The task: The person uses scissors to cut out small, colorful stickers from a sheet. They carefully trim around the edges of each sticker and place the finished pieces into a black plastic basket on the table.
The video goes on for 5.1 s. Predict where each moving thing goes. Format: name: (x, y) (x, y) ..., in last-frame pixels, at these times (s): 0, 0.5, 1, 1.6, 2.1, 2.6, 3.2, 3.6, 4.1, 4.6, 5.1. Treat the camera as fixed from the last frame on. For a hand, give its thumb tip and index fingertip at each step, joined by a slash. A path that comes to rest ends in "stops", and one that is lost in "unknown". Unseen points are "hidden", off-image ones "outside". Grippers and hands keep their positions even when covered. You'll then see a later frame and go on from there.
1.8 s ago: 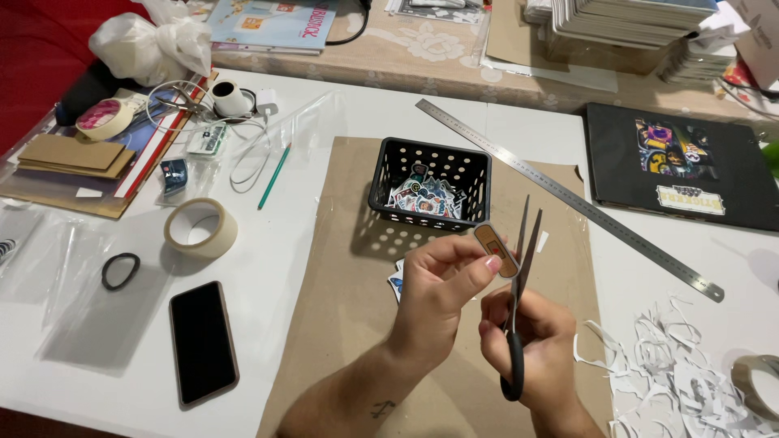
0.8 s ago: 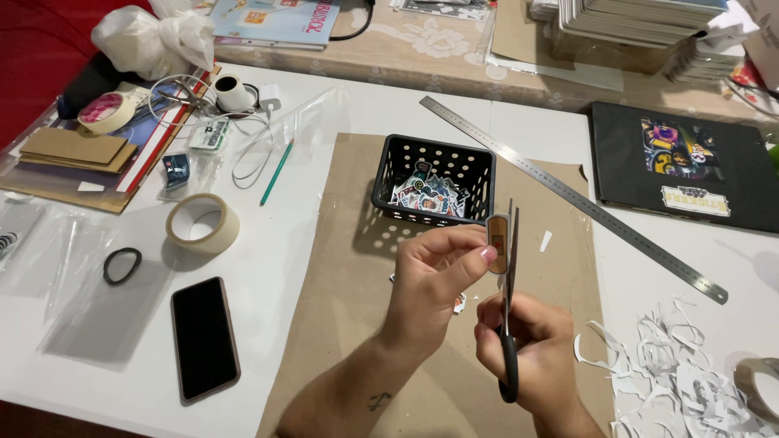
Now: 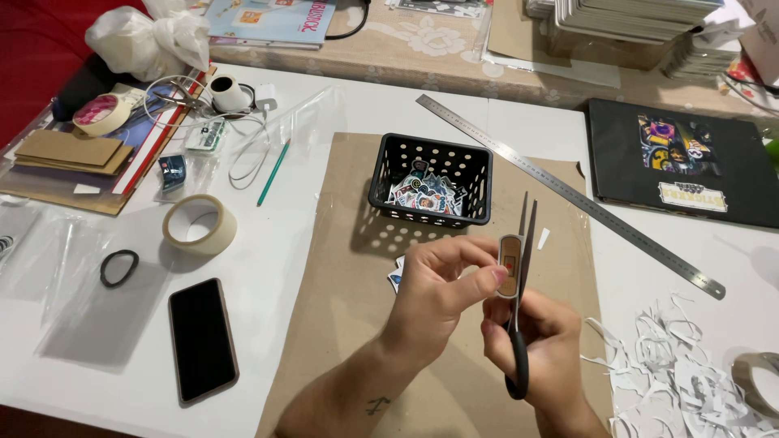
black-handled scissors: (517, 296) (523, 296) (520, 295) (523, 296) (524, 294) (520, 294) (510, 299) (508, 303) (587, 400) (593, 400) (497, 392)
brown bandage-shaped sticker: (509, 265) (514, 277) (507, 273) (511, 276) (504, 266) (495, 254) (480, 248) (474, 249) (443, 189) (431, 197) (431, 197)
left hand: (502, 273)/(501, 276) (509, 282)/(502, 285) (503, 279)/(497, 282) (504, 283)/(500, 286) (496, 271)/(492, 275) (482, 252)/(480, 261) (465, 239)/(466, 246) (461, 239)/(460, 244) (453, 185)/(448, 187) (486, 269)/(482, 262) (437, 290)/(434, 285)
right hand: (485, 323)/(502, 332) (492, 318)/(508, 332) (489, 319)/(502, 327) (493, 316)/(506, 329) (494, 320)/(505, 325) (490, 321)/(500, 327) (484, 327)/(495, 333) (480, 330)/(492, 339) (555, 422)/(574, 436) outside/(567, 420) (494, 419)/(480, 410)

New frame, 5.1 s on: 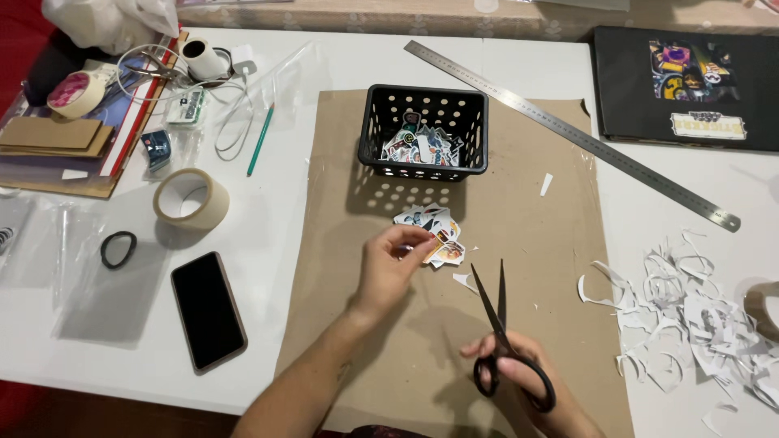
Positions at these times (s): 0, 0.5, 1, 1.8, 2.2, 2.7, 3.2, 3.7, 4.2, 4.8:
black-handled scissors: (500, 337) (530, 279) (554, 264) (491, 275) (571, 264) (586, 178) (565, 168) (557, 173) (557, 171) (565, 162)
red and yellow rectangular sticker: (436, 243) (425, 245) (418, 244) stops
left hand: (435, 242)/(432, 238) (429, 256)/(420, 232) (424, 257)/(416, 234) (459, 293)/(457, 246) (460, 296)/(456, 244) (446, 273)/(445, 241) (442, 271)/(447, 248) stops
right hand: (499, 363)/(485, 356) (516, 283)/(509, 268) (541, 274)/(533, 260) (479, 285)/(467, 272) (557, 272)/(549, 249) (551, 191)/(566, 173) (542, 193)/(551, 181) (548, 200)/(554, 187) (553, 196)/(552, 182) (552, 188)/(555, 177)

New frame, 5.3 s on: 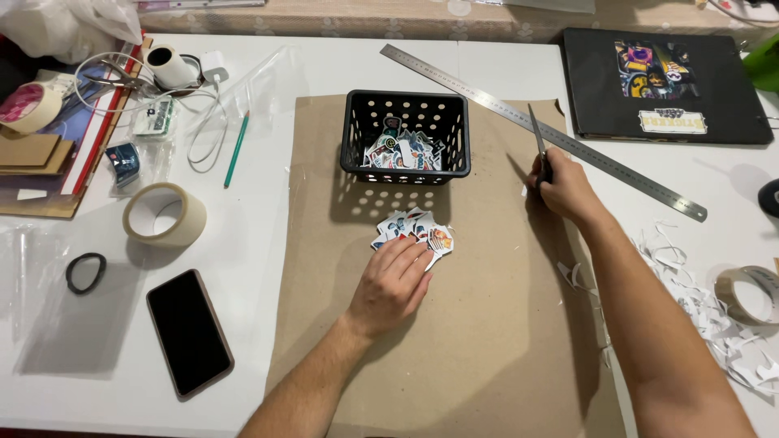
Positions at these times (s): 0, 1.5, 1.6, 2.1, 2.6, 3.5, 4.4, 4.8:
black-handled scissors: (542, 156) (463, 260) (485, 250) (712, 271) (535, 274) (512, 269) (510, 291) (527, 316)
red and yellow rectangular sticker: (402, 248) (402, 248) (402, 248) (401, 255) (400, 261) (402, 258) (466, 293) (474, 298)
left hand: (431, 275)/(434, 254) (448, 311)/(443, 260) (450, 311)/(443, 261) (416, 263)/(422, 254) (408, 270)/(402, 247) (396, 259)/(396, 254) (470, 296)/(479, 294) (475, 297)/(464, 309)
right hand: (529, 183)/(534, 174) (442, 271)/(445, 231) (461, 252)/(479, 216) (659, 238)/(712, 246) (486, 274)/(519, 255) (484, 281)/(501, 261) (470, 311)/(493, 310) (489, 339)/(505, 326)

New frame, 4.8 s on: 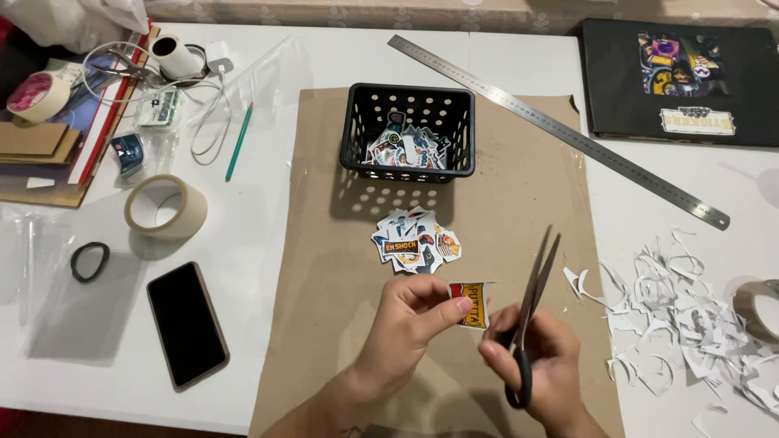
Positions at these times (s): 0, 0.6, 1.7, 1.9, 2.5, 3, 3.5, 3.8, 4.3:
black-handled scissors: (523, 324) (500, 350) (496, 346) (494, 347) (494, 348) (493, 346) (496, 346) stops
red and yellow rectangular sticker: (467, 304) (478, 307) (476, 306) (481, 306) (480, 309) (479, 308) (483, 313) (488, 321) (487, 325)
left hand: (470, 302)/(458, 314) (480, 305)/(458, 323) (481, 304)/(463, 323) (482, 304)/(470, 316) (483, 308)/(473, 321) (482, 306)/(477, 317) (487, 311)/(478, 326) (492, 320)/(484, 331) (492, 324)/(490, 329)
right hand: (483, 346)/(501, 332) (461, 376)/(482, 371) (459, 373)/(483, 378) (460, 375)/(482, 377) (466, 373)/(482, 376) (466, 371)/(482, 376) (468, 371)/(485, 376) (471, 365)/(477, 357) (472, 363)/(484, 367)

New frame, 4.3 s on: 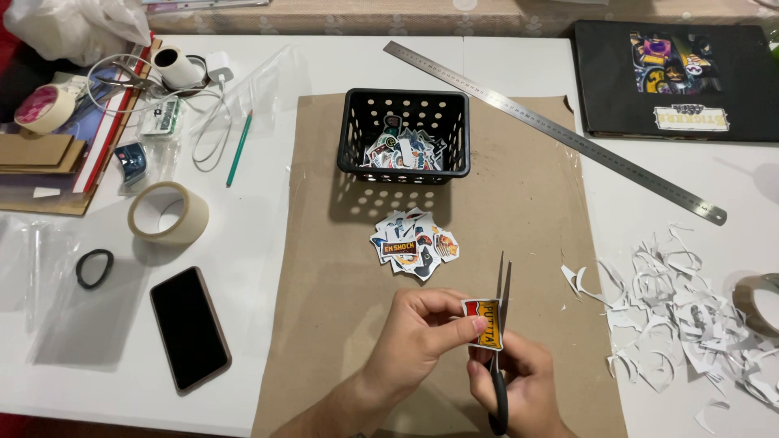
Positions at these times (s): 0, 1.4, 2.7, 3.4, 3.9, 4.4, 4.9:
red and yellow rectangular sticker: (482, 324) (471, 306) (486, 314) (480, 310) (481, 323) stops
left hand: (487, 323)/(486, 328) (470, 298)/(473, 297) (486, 309)/(485, 314) (483, 304)/(481, 307) (489, 321)/(481, 325) (493, 323)/(483, 327) (495, 324)/(489, 326)
right hand: (470, 363)/(482, 367) (473, 370)/(483, 376) (474, 363)/(494, 371) (475, 370)/(494, 373) (480, 379)/(499, 381) (483, 375)/(499, 381) (486, 378)/(501, 386)

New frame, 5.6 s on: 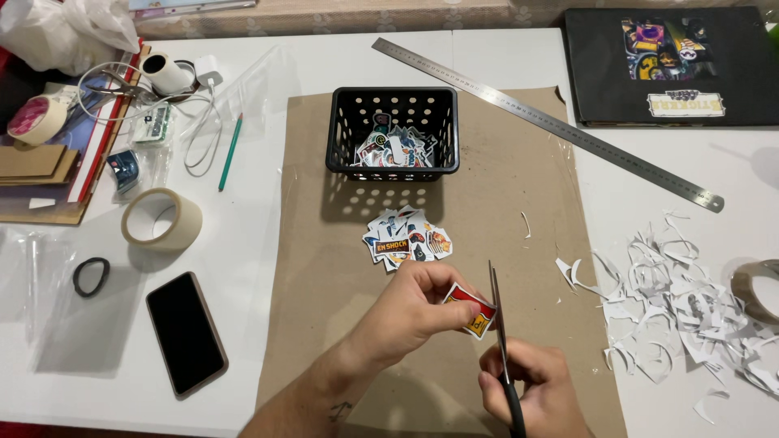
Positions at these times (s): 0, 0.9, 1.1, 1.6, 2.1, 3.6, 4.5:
red and yellow rectangular sticker: (470, 310) (469, 293) (469, 294) (471, 295) (473, 298) (488, 326) (486, 334)
left hand: (482, 312)/(481, 310) (481, 293)/(480, 299) (483, 294)/(476, 306) (483, 296)/(479, 305) (485, 299)/(432, 316) (501, 330)/(506, 323) (501, 337)/(500, 332)
right hand: (483, 376)/(494, 381) (472, 381)/(492, 382) (472, 374)/(489, 374) (469, 369)/(485, 369) (473, 373)/(489, 376) (478, 364)/(483, 366) (486, 369)/(484, 361)

